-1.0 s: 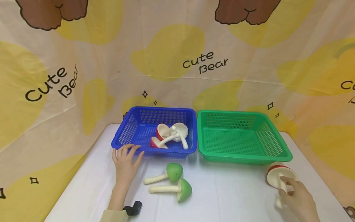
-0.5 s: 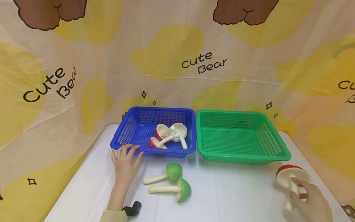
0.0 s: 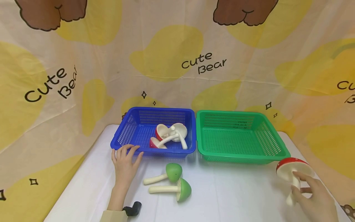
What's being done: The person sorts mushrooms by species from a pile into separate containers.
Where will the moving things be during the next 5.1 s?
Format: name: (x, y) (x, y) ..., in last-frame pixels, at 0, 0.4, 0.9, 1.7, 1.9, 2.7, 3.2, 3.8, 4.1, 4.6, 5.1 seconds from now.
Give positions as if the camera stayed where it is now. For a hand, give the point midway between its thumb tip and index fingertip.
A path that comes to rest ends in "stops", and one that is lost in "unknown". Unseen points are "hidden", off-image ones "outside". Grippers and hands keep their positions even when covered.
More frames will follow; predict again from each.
red-capped toy mushroom: (294, 173) (289, 164) (271, 148) (240, 128) (232, 124) (197, 114) (172, 115) (152, 119) (148, 121) (143, 126) (143, 129)
right hand: (293, 180) (286, 171) (269, 155) (239, 134) (230, 130) (194, 120) (169, 119) (148, 125) (143, 127) (140, 131) (139, 134)

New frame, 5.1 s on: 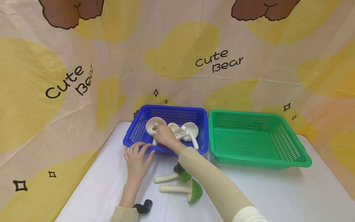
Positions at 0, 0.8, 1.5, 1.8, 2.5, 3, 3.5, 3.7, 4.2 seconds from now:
left hand: (150, 149) (151, 149) (149, 148) (150, 148) (168, 158) (177, 174) (185, 189) (187, 192) (185, 193)
right hand: (150, 132) (152, 136) (168, 137) (181, 137) (217, 145) (241, 149) (261, 155) (266, 158) (276, 161)

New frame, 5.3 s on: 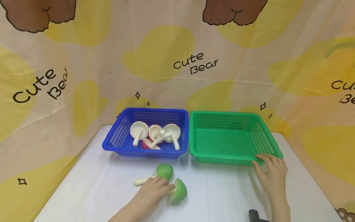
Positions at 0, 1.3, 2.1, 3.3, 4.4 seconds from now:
green-capped toy mushroom: (174, 191) (204, 161) (216, 145) (230, 149) (228, 151)
left hand: (167, 190) (194, 160) (208, 144) (221, 149) (221, 148)

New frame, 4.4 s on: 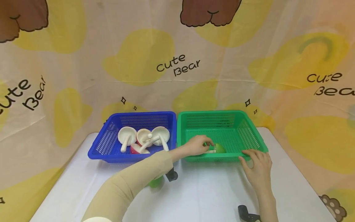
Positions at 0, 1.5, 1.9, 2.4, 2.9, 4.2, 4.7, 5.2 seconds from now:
green-capped toy mushroom: (154, 183) (154, 183) (154, 183) (154, 183) (147, 181) (148, 177) (154, 177) (164, 174)
left hand: (209, 147) (176, 159) (163, 166) (152, 175) (146, 180) (140, 175) (143, 178) (155, 178)

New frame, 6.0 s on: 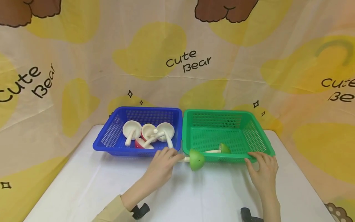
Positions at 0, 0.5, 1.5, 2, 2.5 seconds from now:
green-capped toy mushroom: (191, 160) (206, 148) (217, 133) (218, 135) hidden
left hand: (176, 160) (189, 149) (206, 136) (207, 139) unknown

